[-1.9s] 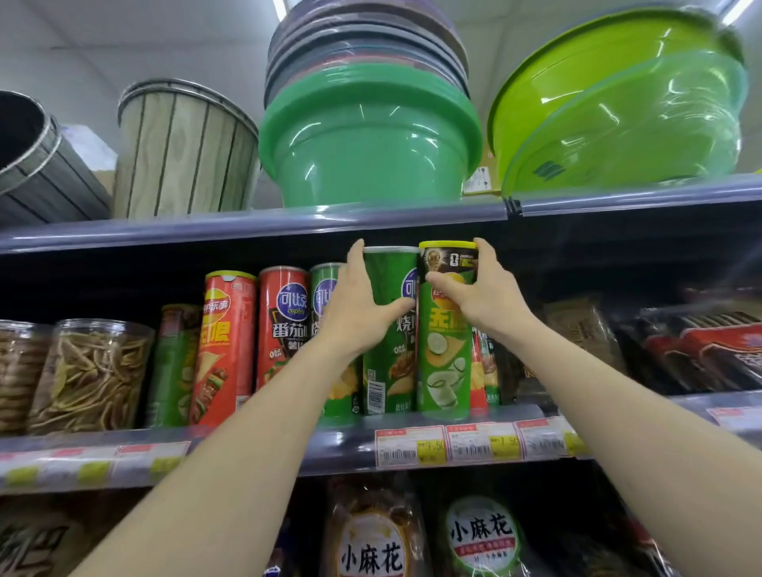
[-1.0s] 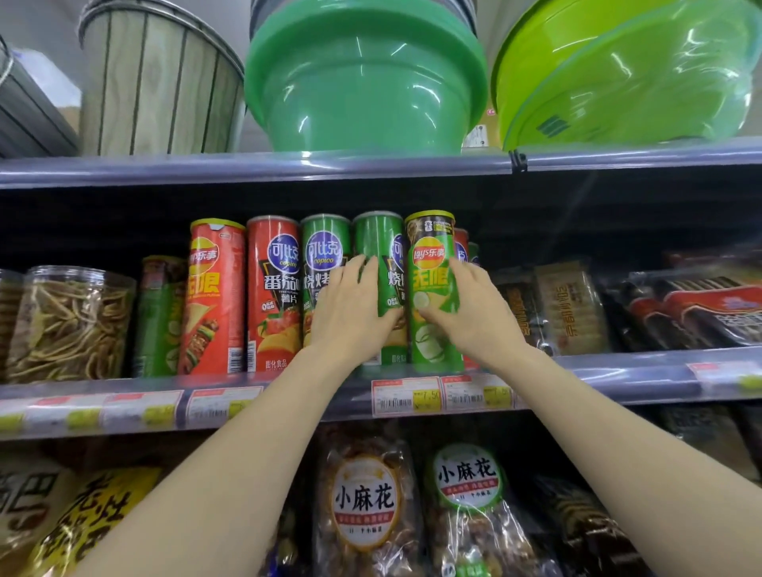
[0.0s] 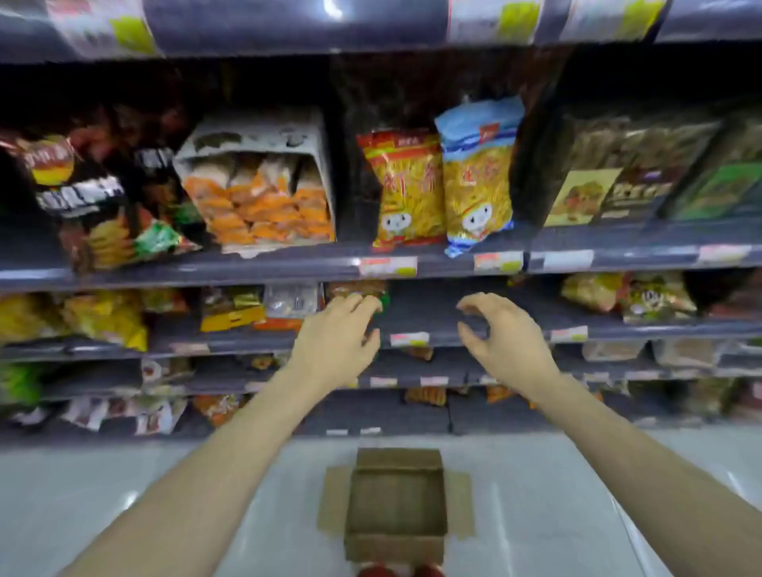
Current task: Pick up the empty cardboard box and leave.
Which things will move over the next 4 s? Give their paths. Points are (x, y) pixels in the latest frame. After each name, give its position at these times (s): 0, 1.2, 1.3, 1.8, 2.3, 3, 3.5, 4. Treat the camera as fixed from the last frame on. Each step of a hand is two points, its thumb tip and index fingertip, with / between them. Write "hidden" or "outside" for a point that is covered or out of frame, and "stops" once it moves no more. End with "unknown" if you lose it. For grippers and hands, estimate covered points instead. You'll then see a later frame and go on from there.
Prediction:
open cardboard box: (396, 504) (396, 504) (396, 498) (394, 497) (369, 500) outside outside outside
left hand: (378, 326)/(379, 303) (346, 511)/(322, 497) (344, 508)/(323, 497) (333, 501)/(328, 509) (284, 548)/(279, 565) outside outside outside
right hand: (459, 324)/(457, 304) (454, 511)/(476, 499) (453, 512)/(477, 506) (460, 502)/(461, 503) (453, 474)/(455, 475) (245, 469)/(250, 465) (37, 487)/(46, 478) outside

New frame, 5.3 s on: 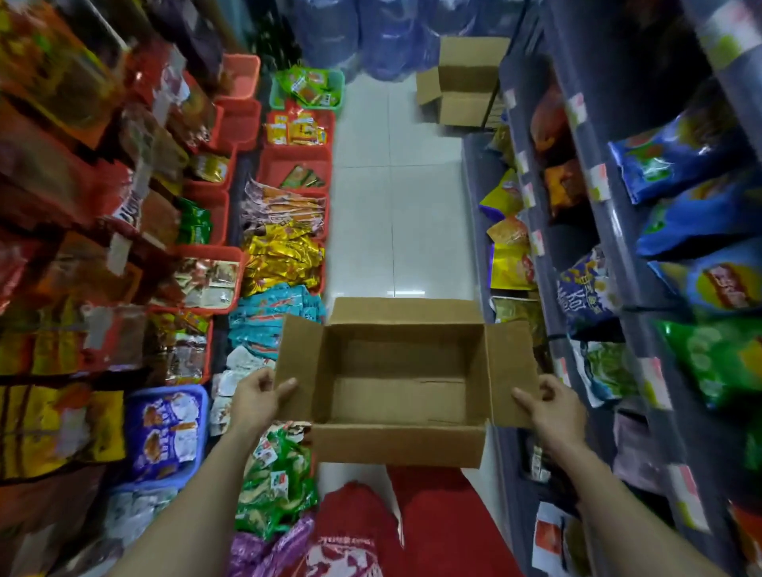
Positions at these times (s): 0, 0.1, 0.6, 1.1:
open cardboard box: (402, 377) (405, 357) (400, 334) (394, 340)
left hand: (295, 379)/(286, 390) (304, 363)/(296, 371) (337, 341)/(334, 340) (337, 353)/(335, 349)
right hand: (513, 389)/(523, 392) (506, 369)/(515, 368) (469, 344)/(470, 344) (453, 346)/(460, 345)

